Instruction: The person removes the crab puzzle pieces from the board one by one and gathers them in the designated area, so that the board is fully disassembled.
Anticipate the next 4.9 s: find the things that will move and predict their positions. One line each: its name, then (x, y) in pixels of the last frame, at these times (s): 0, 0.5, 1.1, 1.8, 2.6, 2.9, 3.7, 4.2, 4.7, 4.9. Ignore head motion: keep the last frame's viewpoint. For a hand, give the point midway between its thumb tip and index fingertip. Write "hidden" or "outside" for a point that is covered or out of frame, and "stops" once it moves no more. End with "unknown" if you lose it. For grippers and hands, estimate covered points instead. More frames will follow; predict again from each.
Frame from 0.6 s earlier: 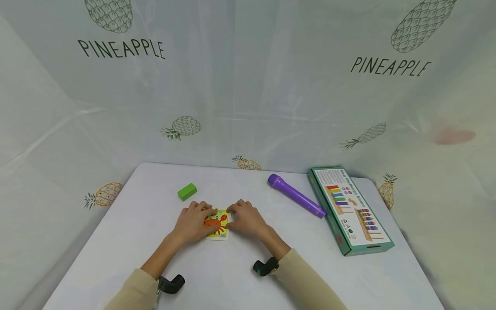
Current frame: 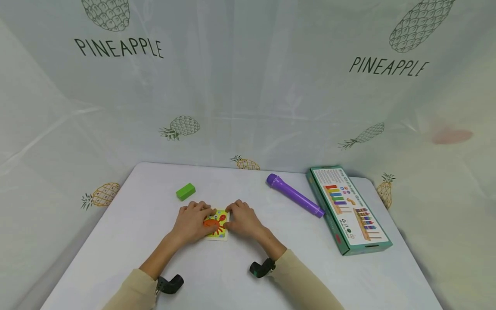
yellow puzzle piece with red crab claw: (222, 216) (223, 216) (223, 217) (223, 217) (223, 216) (224, 215) (247, 212) (275, 215) stops
right hand: (225, 221) (225, 221) (224, 220) (224, 221) (223, 220) (224, 217) (250, 211) (277, 214) stops

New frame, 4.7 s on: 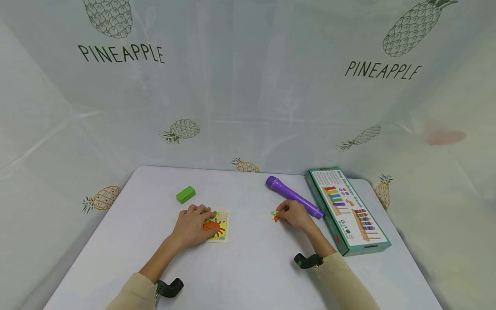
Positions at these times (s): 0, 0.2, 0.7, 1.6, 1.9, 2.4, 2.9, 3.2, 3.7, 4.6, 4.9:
right hand: (279, 216) (279, 217) (278, 217) (277, 217) (273, 213) (231, 220) (220, 223) stops

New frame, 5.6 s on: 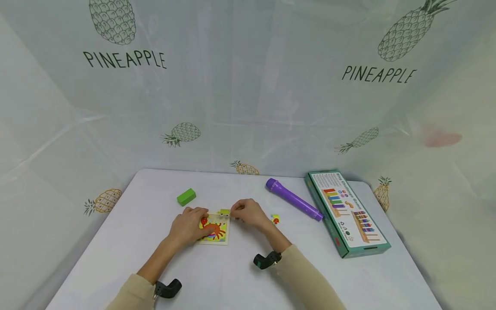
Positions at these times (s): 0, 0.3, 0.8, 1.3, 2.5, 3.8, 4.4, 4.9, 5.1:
yellow puzzle piece with crab eyes: (224, 214) (236, 210) (256, 206) (260, 214) (260, 216) stops
right hand: (230, 216) (242, 210) (261, 205) (264, 214) stops

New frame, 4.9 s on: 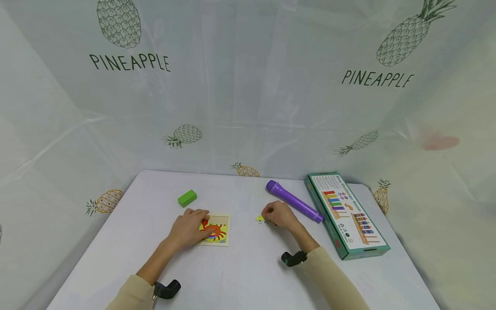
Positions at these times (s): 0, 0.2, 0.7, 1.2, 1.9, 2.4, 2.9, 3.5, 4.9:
left hand: (210, 225) (210, 226) (210, 226) (208, 227) (207, 226) (207, 225) (207, 225) (206, 224) (205, 236)
right hand: (264, 219) (264, 218) (252, 217) (223, 223) (210, 226) (210, 225) (209, 221) stops

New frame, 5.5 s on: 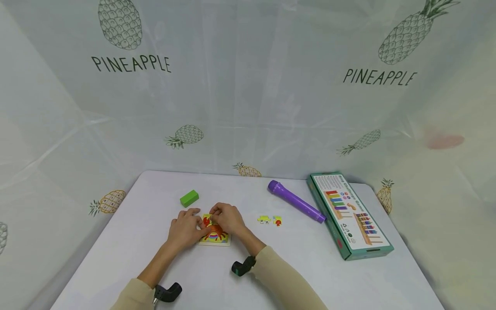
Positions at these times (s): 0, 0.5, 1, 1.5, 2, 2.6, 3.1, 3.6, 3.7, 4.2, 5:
yellow puzzle piece with red crab claw: (207, 220) (207, 218) (224, 215) (250, 218) (252, 220) (250, 220) (249, 220) (249, 220) (249, 220) (250, 219) (252, 217)
right hand: (210, 219) (210, 218) (227, 214) (252, 217) (255, 219) (253, 220) (253, 220) (252, 220) (252, 219) (239, 220) (225, 235)

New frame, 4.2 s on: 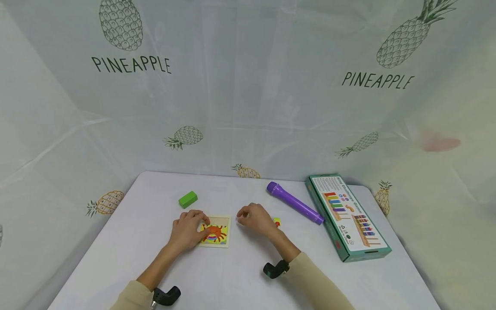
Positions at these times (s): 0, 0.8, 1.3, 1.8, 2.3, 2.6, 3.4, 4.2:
right hand: (238, 222) (223, 237) (224, 237) (224, 237) (224, 237) (224, 237) (223, 236) (223, 233)

